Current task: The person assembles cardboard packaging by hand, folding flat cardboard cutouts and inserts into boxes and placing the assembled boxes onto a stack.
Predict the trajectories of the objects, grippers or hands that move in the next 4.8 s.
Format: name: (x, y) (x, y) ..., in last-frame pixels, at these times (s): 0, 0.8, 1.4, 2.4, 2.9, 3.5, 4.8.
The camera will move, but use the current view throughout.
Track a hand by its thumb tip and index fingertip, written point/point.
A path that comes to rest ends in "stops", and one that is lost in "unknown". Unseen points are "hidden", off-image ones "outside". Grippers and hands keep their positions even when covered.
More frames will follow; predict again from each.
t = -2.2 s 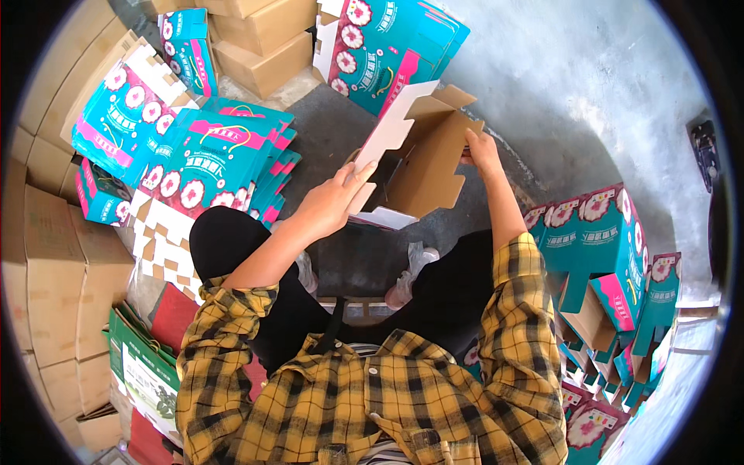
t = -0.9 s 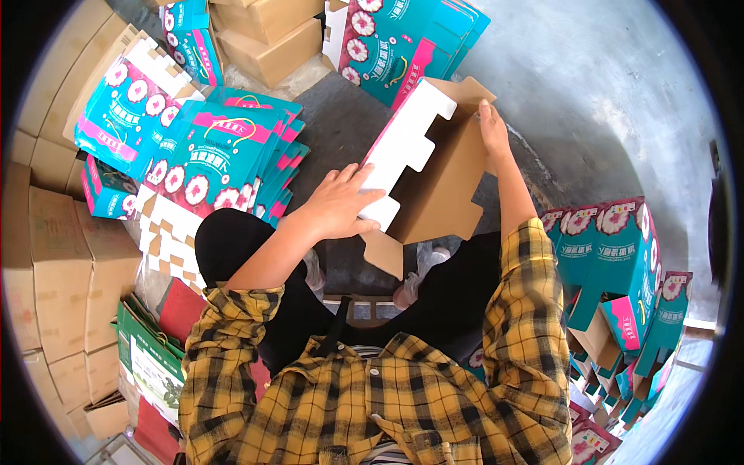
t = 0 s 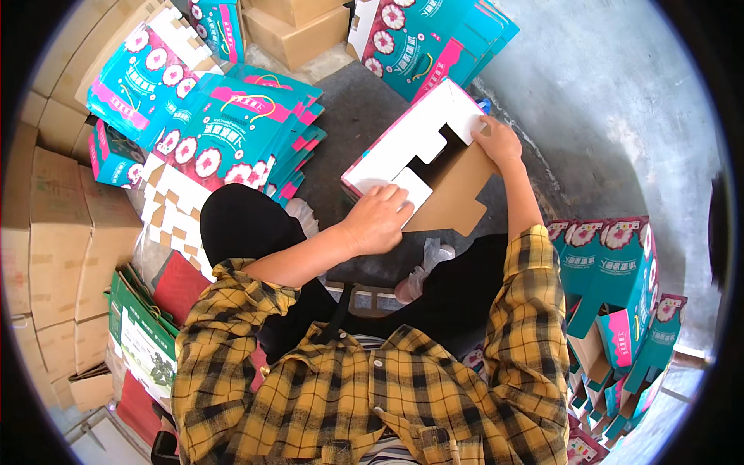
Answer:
teal and pink cardboard gift box: (424, 163) (414, 158) (414, 154) (415, 154) (410, 155) (411, 157) (420, 170)
left hand: (401, 221)/(405, 201) (382, 198)/(381, 186) (379, 188)/(382, 155) (381, 196)/(388, 169) (385, 180)/(377, 133) (325, 126)/(310, 118) (300, 138)/(333, 145)
right hand: (475, 132)/(484, 116) (492, 147)/(495, 162) (543, 125)/(575, 100) (447, 179)/(443, 155) (462, 160)/(467, 135) (505, 122)/(498, 123) (512, 158)/(497, 157)

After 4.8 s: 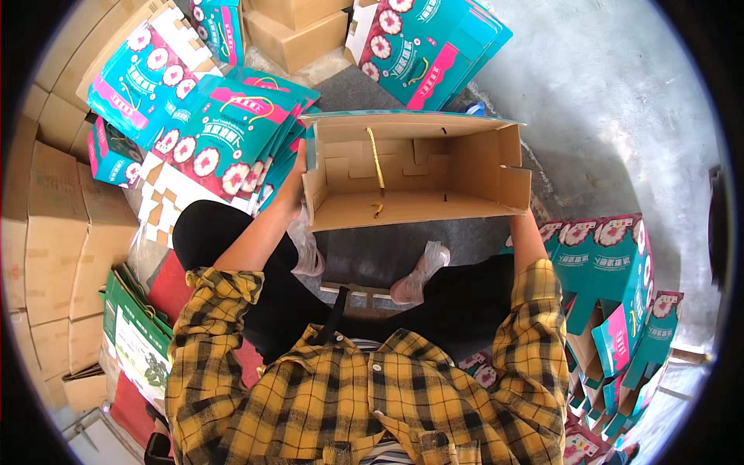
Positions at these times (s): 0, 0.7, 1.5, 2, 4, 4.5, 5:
teal and pink cardboard gift box: (413, 170) (398, 179) (403, 187) (386, 188) (391, 188) (396, 188) (530, 167)
left hand: (294, 138)/(326, 146) (342, 155)/(338, 163) (329, 181)/(326, 174) (322, 182)/(320, 175) (341, 194)/(338, 181) (341, 178)/(325, 174) (415, 140)/(403, 137)
right hand: (504, 157)/(489, 157) (453, 163)/(459, 160) (449, 152)/(459, 147) (438, 184)/(440, 155) (455, 212)/(457, 194) (451, 191)/(454, 194) (588, 237)/(616, 222)

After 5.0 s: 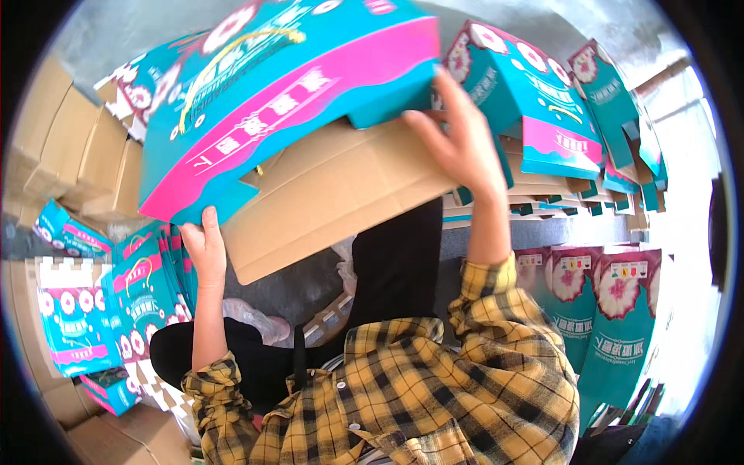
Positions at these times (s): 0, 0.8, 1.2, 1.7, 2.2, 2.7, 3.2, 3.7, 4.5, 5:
teal and pink cardboard gift box: (296, 122) (529, 89) (552, 90) (590, 97) stops
left hand: (213, 203)/(209, 206) (491, 82)/(476, 36) (521, 109)/(514, 56) (403, 220)/(401, 194) (381, 232)/(372, 211) (380, 235)/(373, 210) (394, 236)/(385, 213) (409, 233)/(400, 219) (390, 226)/(384, 218) (371, 230)/(352, 199)
right hand: (413, 114)/(431, 66) (596, 188)/(591, 162) (591, 194)/(583, 175) (394, 218)/(391, 211) (394, 174)/(395, 171) (414, 181)/(416, 176) (437, 179)/(437, 174) (473, 175)/(474, 173) (496, 176)/(497, 174) (339, 169)/(328, 169)

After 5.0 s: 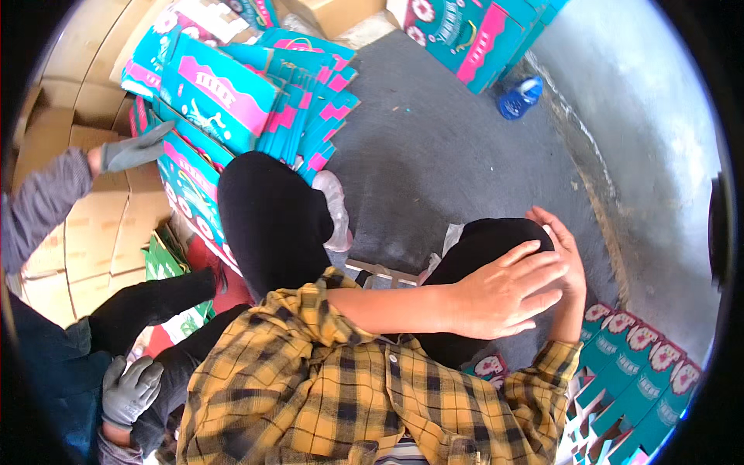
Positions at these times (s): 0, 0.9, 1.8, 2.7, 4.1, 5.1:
bunch of flat teal box cutouts: (192, 192) (198, 191) (209, 196) (216, 181) (229, 113) (240, 95)
teal and pink cardboard gift box: hidden hidden hidden (216, 190) (235, 121) (244, 92)
left hand: (530, 325)/(553, 293) (214, 216)/(208, 214) (215, 222)/(212, 221) (219, 234)/(221, 231) (189, 192)/(202, 186) (205, 151)/(213, 158)
right hand: (546, 227)/(537, 212) (258, 112)/(286, 91) (264, 118)/(271, 106) (212, 129)/(225, 118) (375, 36)/(389, 36) (372, 17)/(380, 8)

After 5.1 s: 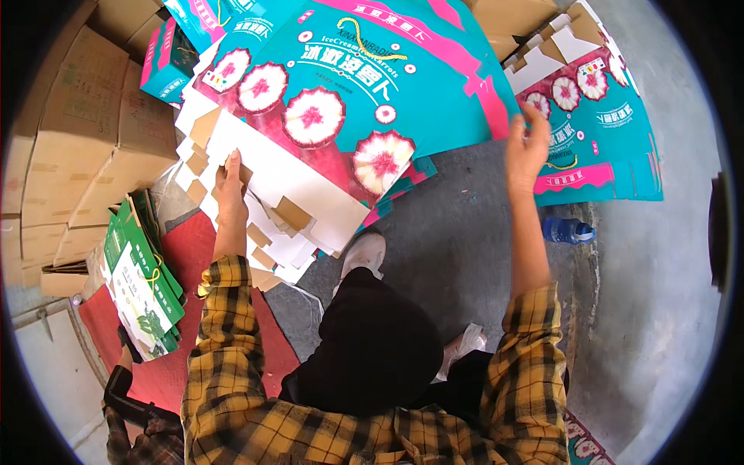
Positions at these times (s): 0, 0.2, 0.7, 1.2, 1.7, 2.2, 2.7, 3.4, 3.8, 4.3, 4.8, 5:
bunch of flat teal box cutouts: (343, 128) (376, 113) stops
teal and pink cardboard gift box: (325, 105) (325, 104) (319, 99) (491, 177) (555, 330) (546, 314) (523, 310) (514, 295) (514, 311) (509, 309) (515, 296) (508, 291)
left hand: (235, 150)/(237, 154) (239, 164)/(228, 163) (254, 171)/(241, 166) (221, 190)/(225, 164) (492, 323)/(535, 305) (559, 299)/(563, 281) (537, 278)/(536, 262) (487, 282)/(533, 249) (486, 288)/(523, 252) (489, 293)/(515, 256) (472, 324)/(491, 304) (462, 368)/(474, 348)
right hand: (514, 112)/(523, 104) (448, 114)/(444, 113) (382, 102)/(387, 109) (634, 233)/(616, 209) (609, 357)/(604, 340) (606, 362)/(602, 308) (542, 343)/(554, 304) (575, 281)/(563, 277) (562, 314)/(581, 307) (446, 392)/(453, 387) (472, 330)/(489, 318) (473, 317)/(482, 311)

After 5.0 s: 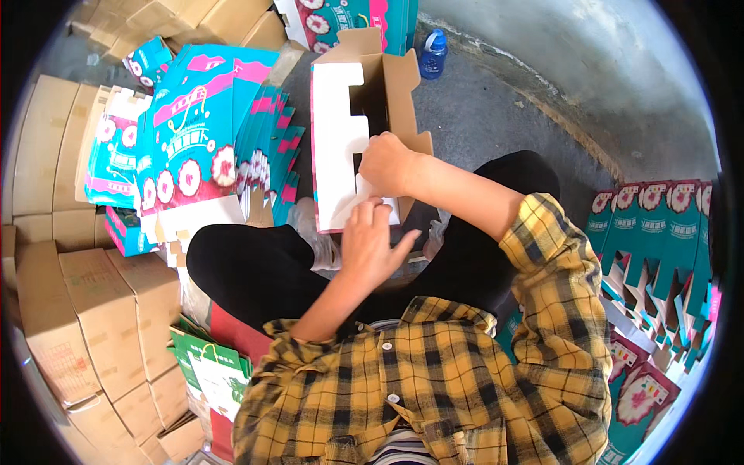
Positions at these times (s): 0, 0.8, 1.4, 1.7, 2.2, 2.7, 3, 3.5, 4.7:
teal and pink cardboard gift box: (366, 134) (368, 144) (365, 143) (366, 143) (361, 145) (378, 160) (360, 88) (379, 142) (391, 160)
left hand: (405, 228)/(387, 200) (327, 198)/(321, 178) (350, 188)/(336, 162) (349, 188)/(335, 163) (256, 150)/(284, 163) (287, 158)/(302, 159) (265, 140)/(283, 133) (284, 150)/(299, 149) (308, 158)/(303, 164)
right hand: (379, 181)/(384, 170) (417, 87)/(417, 107) (400, 160)/(387, 130) (398, 159)/(395, 137) (446, 68)/(441, 88) (454, 77)/(433, 88) (483, 57)/(458, 64) (456, 86)/(447, 104) (435, 121)/(438, 110)

